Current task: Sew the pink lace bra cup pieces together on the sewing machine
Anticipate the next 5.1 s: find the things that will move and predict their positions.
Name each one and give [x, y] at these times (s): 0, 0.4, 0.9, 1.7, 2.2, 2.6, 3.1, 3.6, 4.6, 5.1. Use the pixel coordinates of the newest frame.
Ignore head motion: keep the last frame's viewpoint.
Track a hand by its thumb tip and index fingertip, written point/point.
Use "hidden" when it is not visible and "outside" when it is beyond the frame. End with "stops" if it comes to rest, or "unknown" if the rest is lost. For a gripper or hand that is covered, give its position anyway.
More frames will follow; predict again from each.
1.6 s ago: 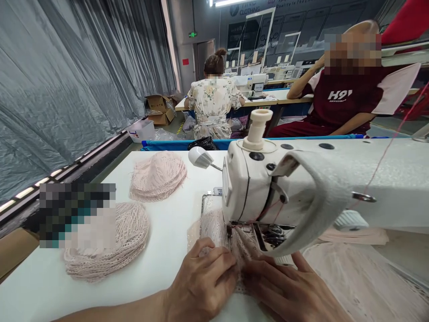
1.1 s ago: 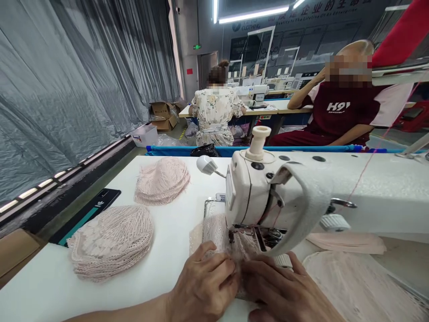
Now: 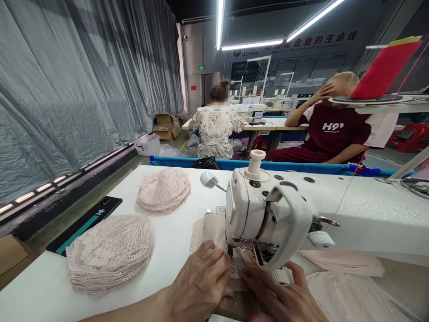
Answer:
pink lace bra cup piece: [212, 234] [213, 233] [208, 220] outside hidden hidden hidden hidden outside [184, 289]
left hand: [236, 280]/[232, 270] [229, 272]/[224, 268] [225, 267]/[218, 241] outside unknown
right hand: [248, 318]/[242, 276] [247, 311]/[244, 269] [249, 297]/[245, 269] unknown

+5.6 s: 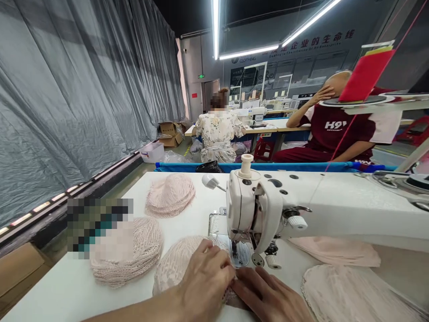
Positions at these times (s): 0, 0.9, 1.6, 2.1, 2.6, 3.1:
pink lace bra cup piece: [188, 268] [192, 266] [193, 263] [192, 279] [191, 283] [191, 270]
left hand: [224, 270]/[229, 279] [230, 271]/[233, 268] [234, 275]/[234, 273] [230, 298]/[233, 283] [234, 301]/[235, 301] [233, 300]/[232, 282]
right hand: [240, 307]/[233, 285] [259, 291]/[243, 291] [260, 291]/[243, 288] [261, 284]/[237, 252] [250, 273]/[228, 250] [260, 294]/[236, 276]

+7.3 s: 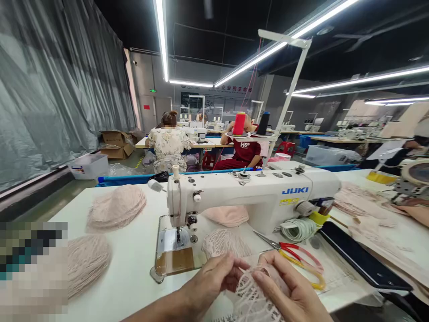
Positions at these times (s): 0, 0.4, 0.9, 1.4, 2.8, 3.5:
pink lace bra cup piece: [255, 297] outside outside outside outside outside
left hand: [236, 249]/[251, 274] outside outside outside outside outside
right hand: [257, 267]/[264, 279] outside outside outside outside unknown

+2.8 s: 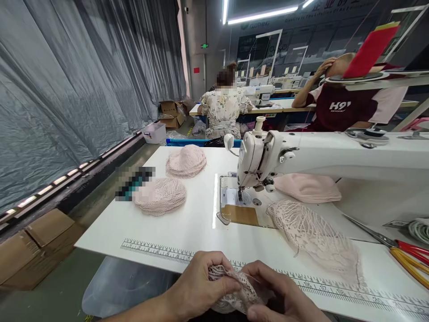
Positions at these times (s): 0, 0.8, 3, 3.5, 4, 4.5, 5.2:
pink lace bra cup piece: [233, 289] [223, 274] [217, 189] stops
left hand: [239, 285]/[232, 283] [229, 248]/[226, 253] [244, 201]/[242, 207] [244, 198]/[245, 206] [243, 206]/[238, 207] [244, 204]/[241, 207] [245, 202]/[241, 205]

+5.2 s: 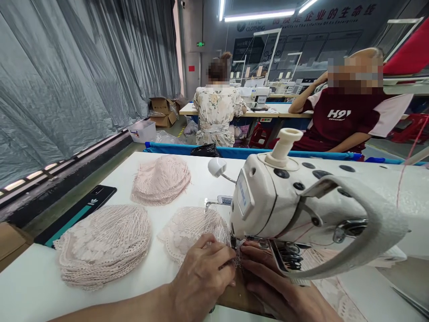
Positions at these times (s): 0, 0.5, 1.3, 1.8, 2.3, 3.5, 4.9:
left hand: [241, 270]/[234, 273] [244, 269]/[238, 271] [239, 262]/[236, 272] [241, 264]/[237, 271] [243, 267]/[234, 274] [245, 271]/[235, 275] [227, 265]/[240, 268]
right hand: [252, 276]/[245, 275] [251, 280]/[238, 263] [250, 277]/[237, 261] [250, 280]/[239, 259] [250, 280]/[239, 255] [252, 278]/[239, 262] [251, 281]/[241, 272]

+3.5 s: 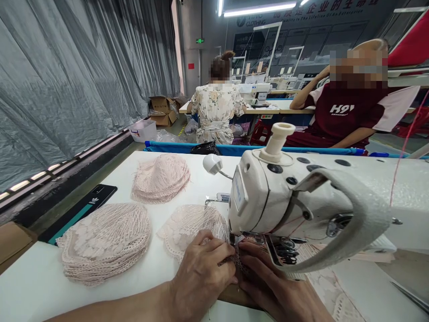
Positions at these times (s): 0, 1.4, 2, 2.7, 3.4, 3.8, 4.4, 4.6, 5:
left hand: [243, 267]/[233, 271] [225, 261]/[238, 264] [224, 252]/[235, 258] [231, 259]/[233, 268] [231, 260]/[235, 267] [235, 264]/[238, 271] [234, 264]/[234, 275] stops
right hand: [251, 274]/[238, 258] [249, 277]/[239, 268] [248, 278]/[238, 263] [248, 272]/[237, 259] [251, 275]/[239, 260] [258, 267]/[247, 272] [252, 260]/[246, 262] [252, 259]/[243, 258] [250, 258]/[242, 259]

